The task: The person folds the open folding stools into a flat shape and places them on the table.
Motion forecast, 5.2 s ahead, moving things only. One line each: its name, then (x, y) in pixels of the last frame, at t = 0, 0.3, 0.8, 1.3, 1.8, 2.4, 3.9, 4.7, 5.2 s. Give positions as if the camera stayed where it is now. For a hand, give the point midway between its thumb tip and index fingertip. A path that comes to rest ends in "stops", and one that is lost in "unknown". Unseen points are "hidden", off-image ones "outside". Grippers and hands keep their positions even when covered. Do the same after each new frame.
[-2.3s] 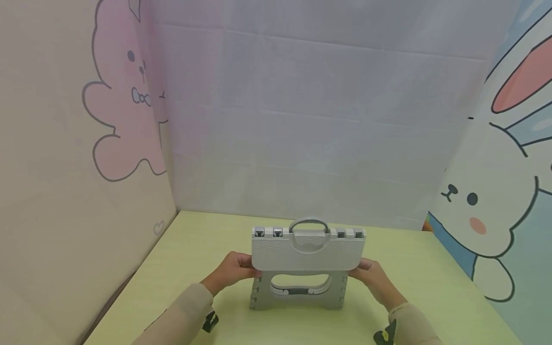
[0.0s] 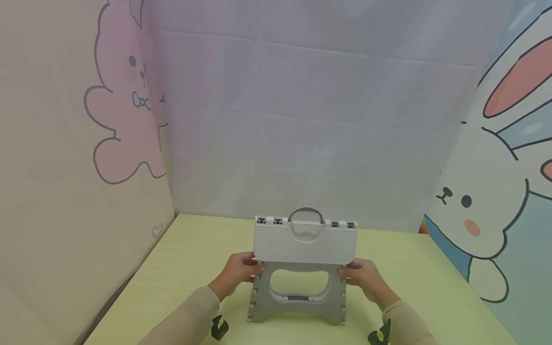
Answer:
gray and white folding stool: (302, 267) (303, 269) (302, 271) (302, 272) (302, 273) (302, 276) (300, 282) (299, 287) (299, 289)
left hand: (265, 263) (265, 264) (265, 265) (265, 265) (265, 265) (265, 267) (265, 270) (265, 276) (265, 279)
right hand: (335, 269) (336, 270) (336, 269) (335, 270) (334, 270) (334, 271) (332, 274) (333, 280) (333, 281)

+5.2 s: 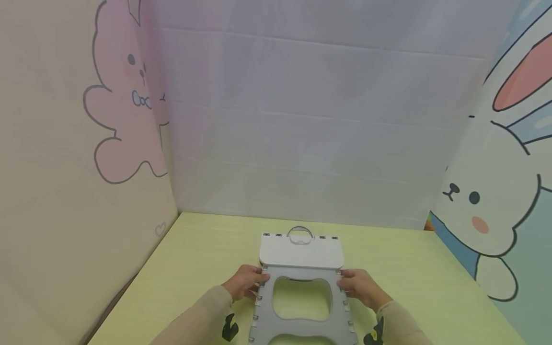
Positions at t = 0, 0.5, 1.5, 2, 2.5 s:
right hand: (336, 280) (336, 284) (334, 288) stops

